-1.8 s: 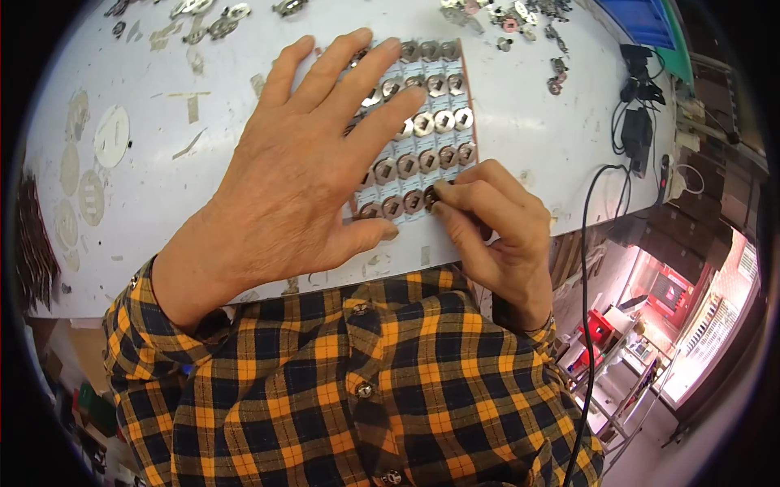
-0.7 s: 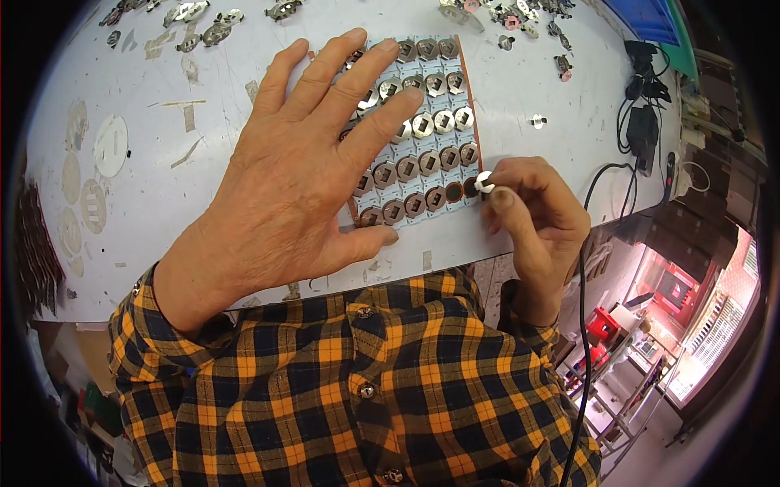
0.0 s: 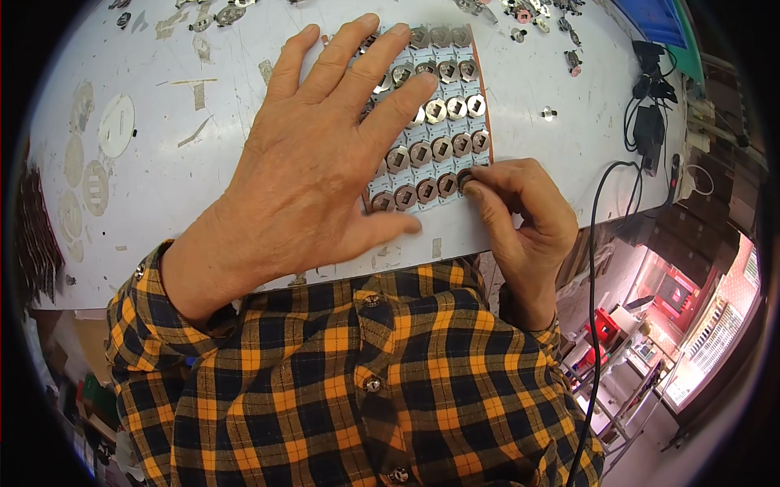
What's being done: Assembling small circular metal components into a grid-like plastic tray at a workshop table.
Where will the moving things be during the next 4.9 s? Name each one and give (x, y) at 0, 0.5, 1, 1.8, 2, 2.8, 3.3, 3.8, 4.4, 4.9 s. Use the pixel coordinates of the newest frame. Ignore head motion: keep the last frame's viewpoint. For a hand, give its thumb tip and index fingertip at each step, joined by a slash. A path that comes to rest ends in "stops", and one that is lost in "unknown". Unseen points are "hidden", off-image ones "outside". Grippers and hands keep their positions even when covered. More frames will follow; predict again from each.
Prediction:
grid board filled with metal clips: (420, 117) (420, 117) (420, 117) (420, 117) (420, 117) (420, 117) (420, 117) (420, 117) (397, 108) hidden
round metal clip: (548, 114) (548, 114) (548, 110) (544, 115) (543, 141) (497, 180) (475, 175) (480, 177) hidden hidden
right hand: (474, 190)/(478, 175) (468, 195)/(467, 174) (551, 116)/(555, 105) (553, 126)/(549, 110) (554, 137)/(549, 131) (507, 180)/(507, 161) (484, 183)/(488, 172) (482, 187)/(484, 172) (491, 157)/(494, 151) (498, 141)/(492, 139)

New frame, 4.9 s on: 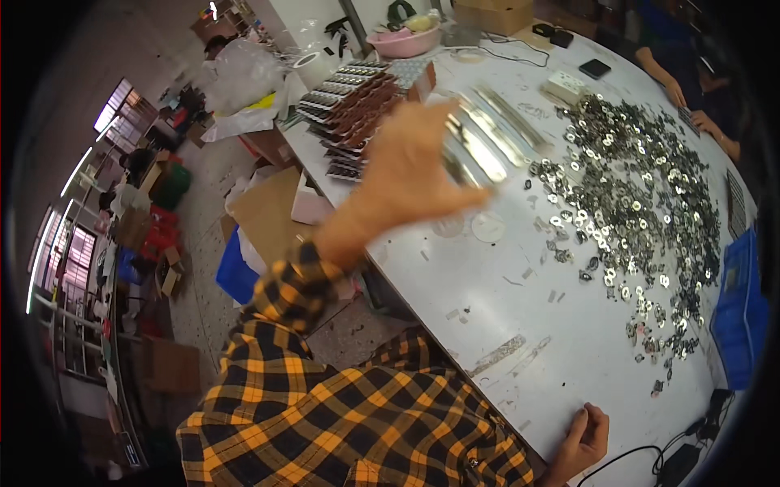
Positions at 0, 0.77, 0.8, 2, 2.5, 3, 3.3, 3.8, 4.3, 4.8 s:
grid board filled with metal clips: (481, 136) (360, 19) (359, 21) (331, 85) (331, 85) (331, 85) (331, 85) (348, 77) (371, 59) (386, 46)
stack of boards fitted with clips: (347, 116) (347, 116) (347, 116) (347, 116) (347, 116) (347, 116) (347, 116) (361, 116) (386, 91) (398, 75)
bundle of blank grid boards: (412, 80) (412, 80) (412, 80) (461, 94) (526, 273) (463, 260) stops
left hand: (480, 184)/(460, 105) (395, 46)/(361, 25) (419, 30)/(388, 16) (483, 107)/(450, 67) (512, 300)/(519, 208) (306, 138)/(322, 140) (394, 195)/(333, 145) (388, 188)/(327, 143) (414, 159)/(359, 110) (419, 135)/(372, 89)
right hand: (587, 411)/(585, 409) (584, 407)/(588, 402) (584, 406)/(588, 401) (577, 413)/(581, 406) (601, 391)/(607, 382) (417, 170)/(430, 172) (380, 74)/(418, 73) (357, 84)/(405, 68) (387, 54)/(438, 48) (394, 39)/(450, 35)

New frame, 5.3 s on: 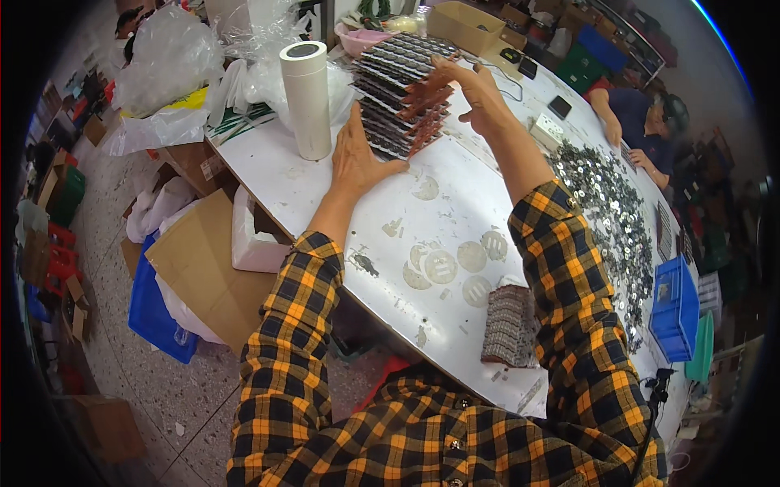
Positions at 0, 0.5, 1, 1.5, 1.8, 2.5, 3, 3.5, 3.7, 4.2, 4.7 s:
stack of boards fitted with clips: (403, 95) (385, 104) (440, 148) stops
bundle of blank grid boards: (509, 326) (509, 326) (535, 319) (542, 360) (556, 370) (553, 390) (564, 381) (553, 389) (546, 388) (534, 388) (537, 392)
clear plastic wrap strip: hidden (536, 317) (526, 316) (552, 350) (566, 360) (565, 385) (574, 375) (556, 383) (553, 379) stops
left hand: (404, 168)/(352, 102) (375, 153)/(331, 105) (491, 352)/(506, 257) (510, 391)/(518, 326) (507, 394)/(530, 395) (513, 431)/(538, 359) (537, 417)/(557, 417) (518, 438)/(540, 437) (520, 435)/(542, 436) (513, 443)/(534, 443) (519, 444)/(539, 442)
right hand: (435, 57)/(475, 67) (559, 315)/(573, 268) (527, 363)/(570, 312) (533, 383)/(560, 344) (554, 394)/(592, 364) (553, 421)/(571, 402) (566, 404)/(582, 396) (582, 407)/(591, 389) (567, 403)/(574, 381) (571, 390)/(578, 384) (569, 384)/(575, 372)

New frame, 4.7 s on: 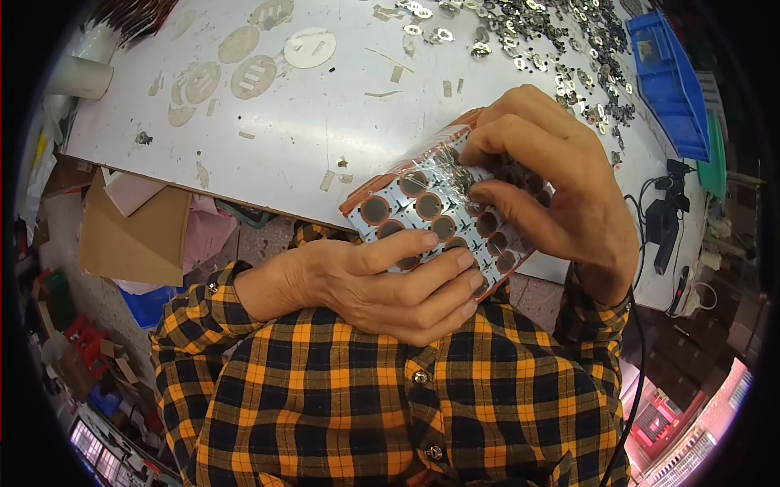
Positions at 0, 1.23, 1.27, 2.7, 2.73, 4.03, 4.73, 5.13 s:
bundle of blank grid boards: (441, 207) (438, 204) (437, 204) (374, 11) (339, 8) (225, 57) (255, 72) (255, 72)
clear plastic wrap strip: (448, 168) (457, 165) (456, 166) (418, 115) (413, 130) (448, 181) (444, 184) (464, 213)
left hand: (442, 302)/(464, 303) (439, 302)/(463, 302) (439, 303)/(463, 301) (326, 107)/(294, 8) (300, 100)/(264, 11) (246, 105)/(198, 66) (385, 246)/(381, 150) (469, 229)/(476, 220)
right hand: (492, 184)/(488, 159) (514, 211)/(496, 189) (509, 218)/(495, 195) (466, 227)/(471, 247) (477, 240)/(482, 259) (602, 183)/(596, 181) (504, 195)/(502, 184) (526, 214)/(520, 153)

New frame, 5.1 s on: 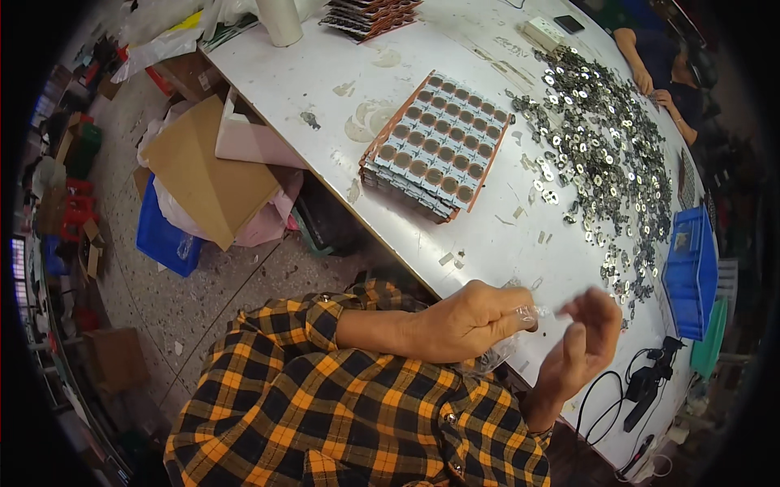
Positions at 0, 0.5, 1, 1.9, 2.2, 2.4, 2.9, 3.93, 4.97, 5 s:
bundle of blank grid boards: (439, 144) (439, 144) (439, 144) (439, 144) (439, 144) (439, 144) (439, 144) (472, 183) (543, 313) (542, 312)
clear plastic wrap strip: (524, 319) (439, 323) (438, 333) (387, 302) (381, 310) (378, 316) hidden hidden hidden hidden
left hand: (524, 330)/(526, 328) (402, 290)/(391, 262) (416, 345)/(421, 334) (372, 307)/(367, 243) (393, 328)/(403, 271) (382, 315)/(390, 298) (317, 214)/(310, 198) (441, 183)/(419, 146) (533, 358)/(547, 310) (537, 355)/(548, 310)
right hand: (565, 329)/(572, 294) (525, 370)/(507, 363) (447, 340)/(448, 330) (399, 312)/(404, 312) (383, 310)/(376, 292) (399, 328)/(389, 303) (494, 241)/(496, 226) (512, 217)/(504, 187) (575, 349)/(585, 300) (578, 344)/(588, 301)

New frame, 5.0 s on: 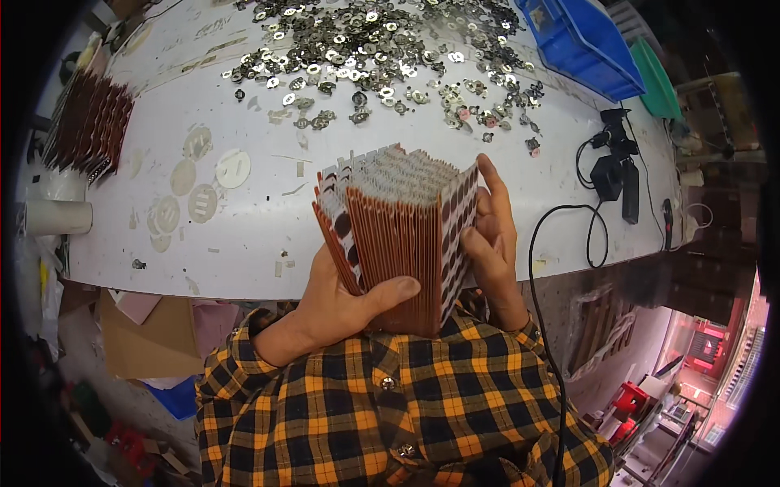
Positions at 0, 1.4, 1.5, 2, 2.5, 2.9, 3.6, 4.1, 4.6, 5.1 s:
bundle of blank grid boards: (397, 234) (403, 235) (403, 233) (400, 227) (384, 219) (385, 225) (388, 228) (389, 226) (386, 221) (379, 219)
left hand: (417, 287)/(404, 226) (386, 258)/(377, 229) (382, 255)/(372, 227) (351, 233)/(351, 206) (321, 222)/(335, 206) (314, 224)/(325, 206) (308, 224)/(315, 207) (313, 222)/(319, 205) (312, 219)/(319, 199) (317, 225)/(324, 202)
right hand: (466, 232)/(459, 166) (461, 249)/(487, 191) (432, 285)/(456, 199) (417, 286)/(437, 198) (416, 282)/(432, 203) (427, 267)/(447, 197) (403, 288)/(414, 210) (377, 284)/(394, 198) (352, 285)/(357, 203) (350, 286)/(353, 205)

